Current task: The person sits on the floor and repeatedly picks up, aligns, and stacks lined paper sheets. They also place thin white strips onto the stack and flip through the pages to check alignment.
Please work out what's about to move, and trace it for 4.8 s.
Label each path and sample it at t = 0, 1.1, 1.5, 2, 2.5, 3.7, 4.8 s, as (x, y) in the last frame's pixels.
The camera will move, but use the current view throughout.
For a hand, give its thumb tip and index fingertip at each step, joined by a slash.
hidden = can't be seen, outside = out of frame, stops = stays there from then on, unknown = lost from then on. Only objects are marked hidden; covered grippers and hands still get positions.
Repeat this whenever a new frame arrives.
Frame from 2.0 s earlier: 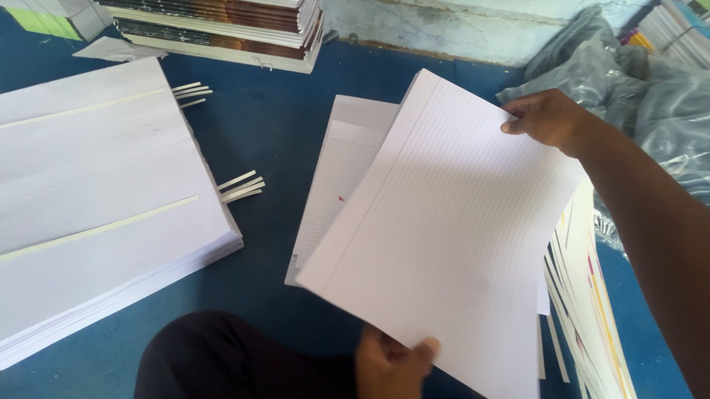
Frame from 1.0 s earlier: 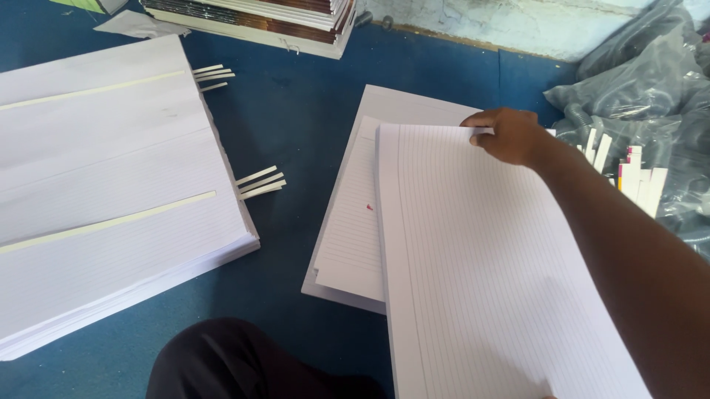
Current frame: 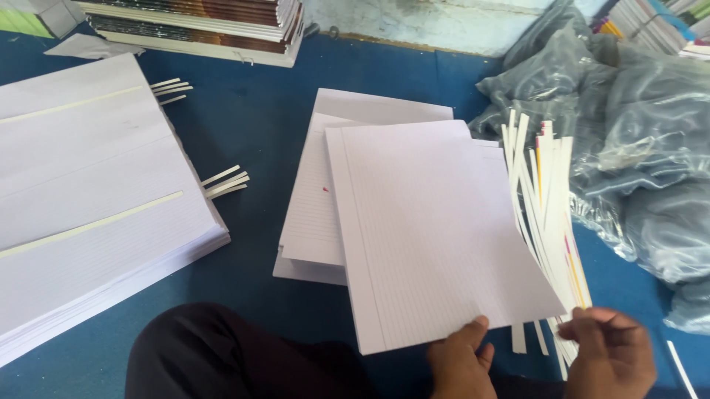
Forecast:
sheaf of lined paper: (433, 233) (438, 237) (438, 230) (434, 233) (432, 233) (432, 230) (452, 213)
left hand: (479, 320)/(461, 324) (466, 347)/(472, 337) (417, 215)/(420, 220) (386, 133)/(381, 126) (400, 138)/(375, 119) (401, 134)/(387, 113) (356, 138)/(337, 132)
right hand: (583, 312)/(588, 317) (477, 313)/(471, 323) (470, 308)/(472, 314) (467, 300)/(475, 307) (461, 295)/(476, 301) (457, 297)/(470, 301) (559, 204)/(548, 216)

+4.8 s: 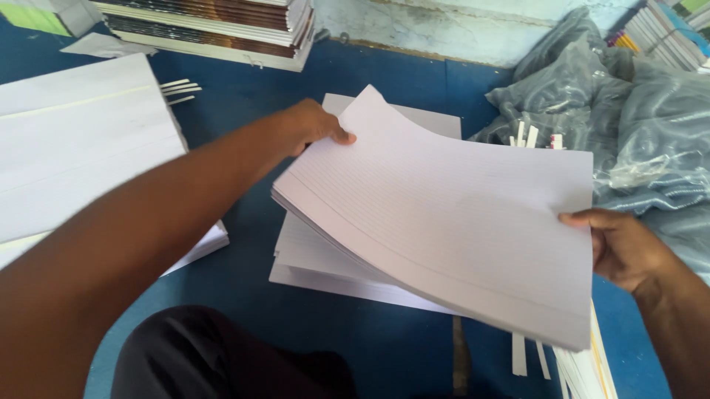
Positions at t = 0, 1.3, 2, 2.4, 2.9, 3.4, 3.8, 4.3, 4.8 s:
sheaf of lined paper: (449, 216) (421, 210) (429, 210) (452, 135) (452, 130) (454, 130) (458, 124) (452, 127) (450, 129)
left hand: (353, 138)/(335, 131) (335, 162)/(318, 157) (350, 156)/(334, 146) (351, 94)/(348, 79) (344, 140)/(328, 121) (338, 130)/(330, 122) (344, 124)/(333, 111) (332, 146)/(315, 129) (329, 152)/(317, 142)
right hand: (560, 210)/(550, 222) (510, 209)/(515, 213) (511, 203)/(517, 205) (561, 141)/(568, 130) (555, 175)/(569, 157) (557, 179)/(561, 170) (559, 173)/(567, 162) (550, 190)/(556, 171) (539, 200)/(551, 180)

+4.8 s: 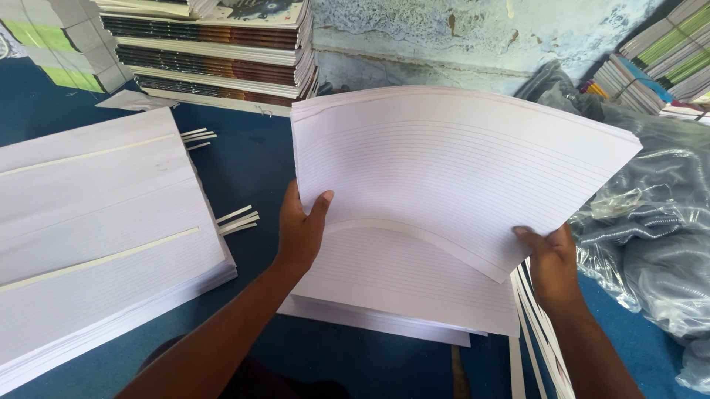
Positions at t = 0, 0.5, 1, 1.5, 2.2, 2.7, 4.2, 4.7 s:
sheaf of lined paper: (435, 170) (438, 176) (423, 242) (417, 238) (417, 240) (460, 240) outside outside
left hand: (330, 192)/(319, 182) (332, 164)/(321, 165) (343, 200)/(327, 198) (340, 208)/(325, 209) (324, 210)/(317, 209) (367, 189)/(360, 185) outside/(701, 381) outside
right hand: (519, 230)/(529, 212) (532, 214)/(531, 205) (511, 248)/(513, 251) (504, 253)/(511, 260) (518, 261)/(516, 264) (578, 256)/(567, 258) outside outside

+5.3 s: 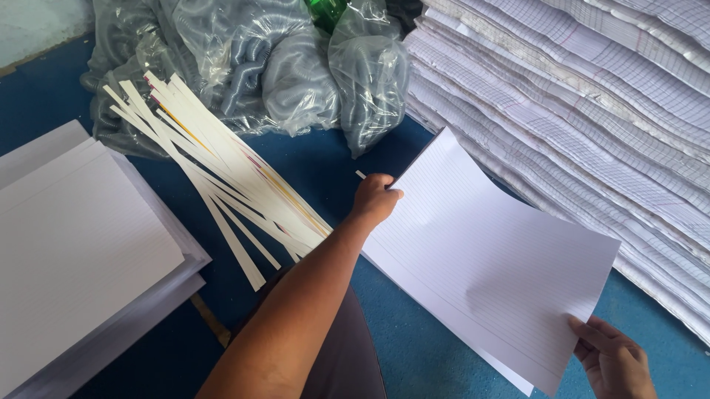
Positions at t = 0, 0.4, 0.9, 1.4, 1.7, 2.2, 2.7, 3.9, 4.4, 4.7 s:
left hand: (400, 192)/(389, 181) (400, 194)/(390, 182) (401, 198)/(392, 188) (397, 203)/(392, 188) (397, 203)/(391, 186) (395, 206)/(389, 189) (393, 205)/(390, 190) (395, 204)/(391, 189) (395, 205)/(391, 190) (401, 200)/(390, 193)
right hand: (578, 317)/(572, 318) (573, 320)/(568, 321) (568, 328)/(573, 334) (570, 327)/(561, 330) (569, 326)/(562, 328) (569, 329)/(569, 327) (569, 325)/(566, 328) (569, 326)/(563, 326) (570, 332)/(569, 332) (570, 331)/(569, 341)

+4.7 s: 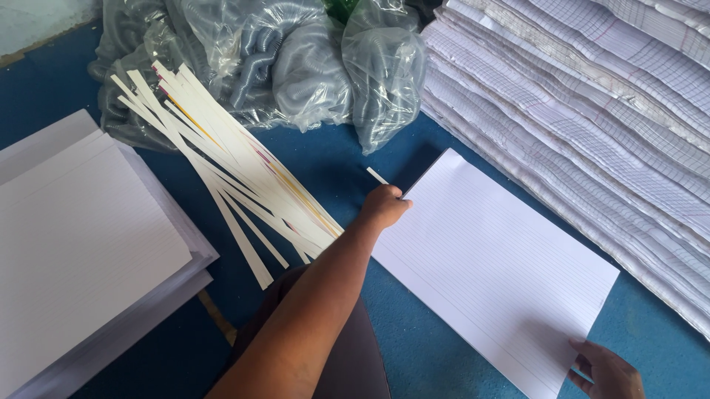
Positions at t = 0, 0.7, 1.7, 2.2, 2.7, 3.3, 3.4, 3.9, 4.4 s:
left hand: (409, 202)/(398, 195) (409, 198)/(400, 204) (446, 272)/(396, 276) (446, 308)/(404, 316) (459, 300)/(431, 304) (449, 286)/(429, 303) (452, 286)/(432, 299) (459, 295)/(435, 298) (468, 303)/(437, 302)
right hand: (579, 341)/(577, 351) (576, 330)/(579, 351) (566, 264)/(574, 269) (518, 209)/(537, 206) (520, 201)/(532, 206) (524, 196)/(539, 205) (522, 196)/(537, 207) (509, 213)/(537, 201) (507, 217)/(535, 206)

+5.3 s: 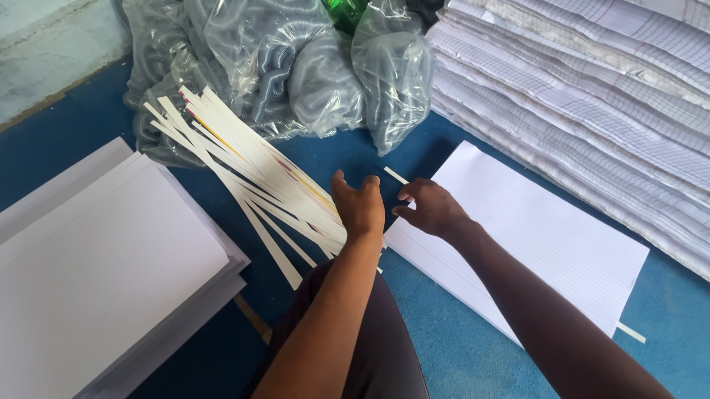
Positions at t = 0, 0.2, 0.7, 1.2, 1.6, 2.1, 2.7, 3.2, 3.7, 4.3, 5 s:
thin white paper strip: hidden hidden hidden hidden hidden hidden (337, 177) (407, 198) (448, 213) (496, 245) (500, 251)
left hand: (373, 178)/(339, 173) (370, 180)/(344, 179) (370, 181)/(350, 181) (369, 183)/(348, 182) (351, 184)/(330, 182) (348, 184)/(328, 181) (354, 188)/(364, 190) (370, 177)/(375, 178) (397, 174)/(394, 177) (411, 180)/(411, 186) (413, 181)/(414, 185)
right hand: (396, 212)/(402, 200) (390, 230)/(393, 204) (393, 253)/(386, 220) (388, 251)/(386, 225) (359, 254)/(358, 217) (367, 242)/(368, 211) (430, 209)/(423, 208) (513, 251)/(505, 254) (587, 288)/(574, 292) (647, 338)/(632, 344) (645, 337)/(635, 346)

